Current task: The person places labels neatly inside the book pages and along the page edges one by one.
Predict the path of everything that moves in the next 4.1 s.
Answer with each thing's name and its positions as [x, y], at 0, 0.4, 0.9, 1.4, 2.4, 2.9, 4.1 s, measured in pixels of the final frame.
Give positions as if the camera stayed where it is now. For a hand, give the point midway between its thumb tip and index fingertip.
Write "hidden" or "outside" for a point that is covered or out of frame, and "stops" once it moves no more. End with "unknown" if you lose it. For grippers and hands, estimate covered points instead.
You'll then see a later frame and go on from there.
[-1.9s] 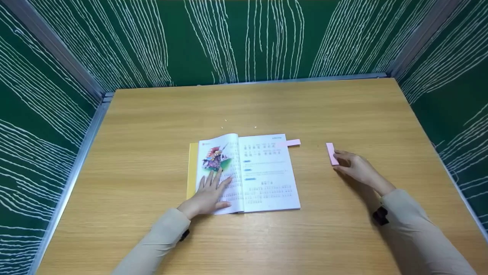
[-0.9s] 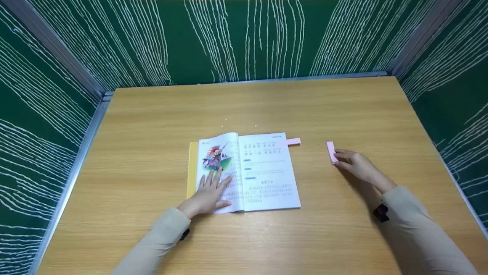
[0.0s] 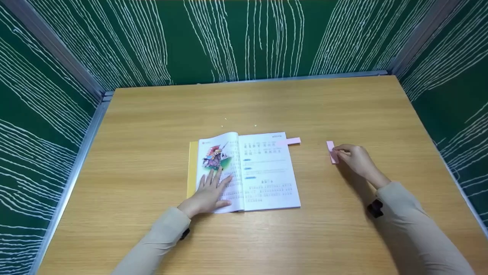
pink sticky label: [332, 150] [331, 148] [332, 146] [335, 147] [338, 146] [339, 145] [339, 139]
right hand: [345, 150] [344, 147] [346, 144] [350, 142] [357, 143] [359, 143] [359, 139]

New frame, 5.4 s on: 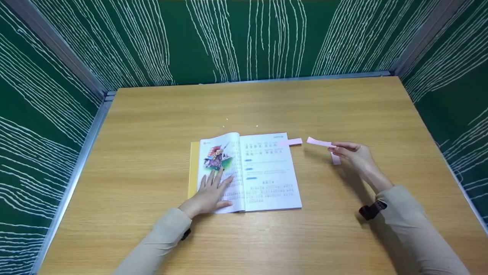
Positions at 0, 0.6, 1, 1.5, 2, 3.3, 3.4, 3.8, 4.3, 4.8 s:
pink sticky label: [320, 143] [311, 144] [303, 144] [298, 146] [293, 150] [290, 154] stops
right hand: [344, 144] [335, 145] [328, 145] [319, 145] [315, 147] [310, 150] stops

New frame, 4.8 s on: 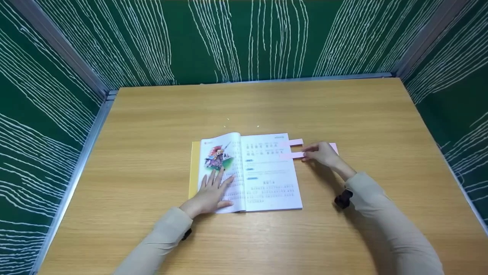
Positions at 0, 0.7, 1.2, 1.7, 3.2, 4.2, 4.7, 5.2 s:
right hand: [313, 152] [313, 153] [300, 161] unknown

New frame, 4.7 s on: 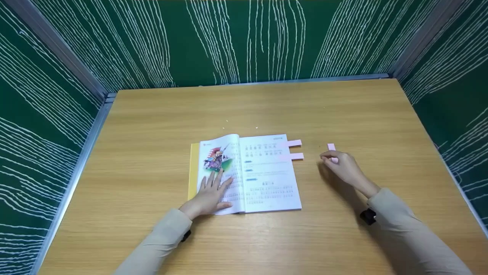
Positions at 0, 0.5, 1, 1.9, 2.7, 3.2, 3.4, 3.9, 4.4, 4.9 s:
right hand: [331, 156] [342, 157] [345, 158] [345, 161] [346, 160] [346, 154] [346, 153] [345, 148] [348, 146] [354, 145]

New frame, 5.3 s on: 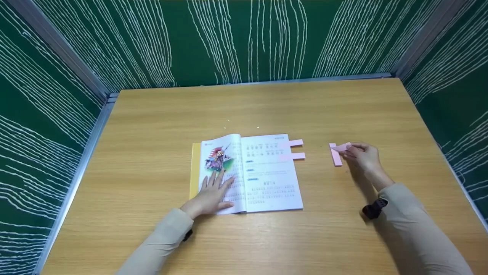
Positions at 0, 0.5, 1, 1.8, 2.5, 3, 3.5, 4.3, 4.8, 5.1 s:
pink sticky label: [341, 147] [342, 147] [344, 146] [348, 144] [350, 142] [346, 140] [337, 142] [329, 145] [324, 147] [323, 150]
right hand: [357, 144] [359, 144] [362, 143] [365, 143] [369, 141] [365, 140] [357, 142] [350, 145] stops

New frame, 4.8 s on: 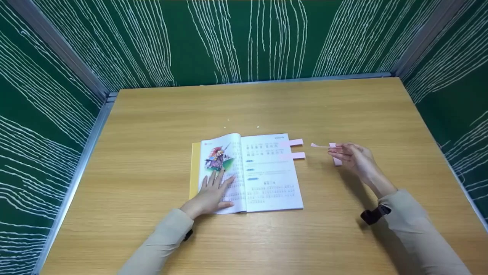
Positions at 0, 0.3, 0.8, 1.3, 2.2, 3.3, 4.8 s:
pink sticky label: [324, 147] [323, 150] [318, 152] [313, 156] [302, 165] [293, 164] [293, 165]
right hand: [350, 144] [349, 146] [340, 150] [335, 154] [323, 161] [312, 160] [313, 159]

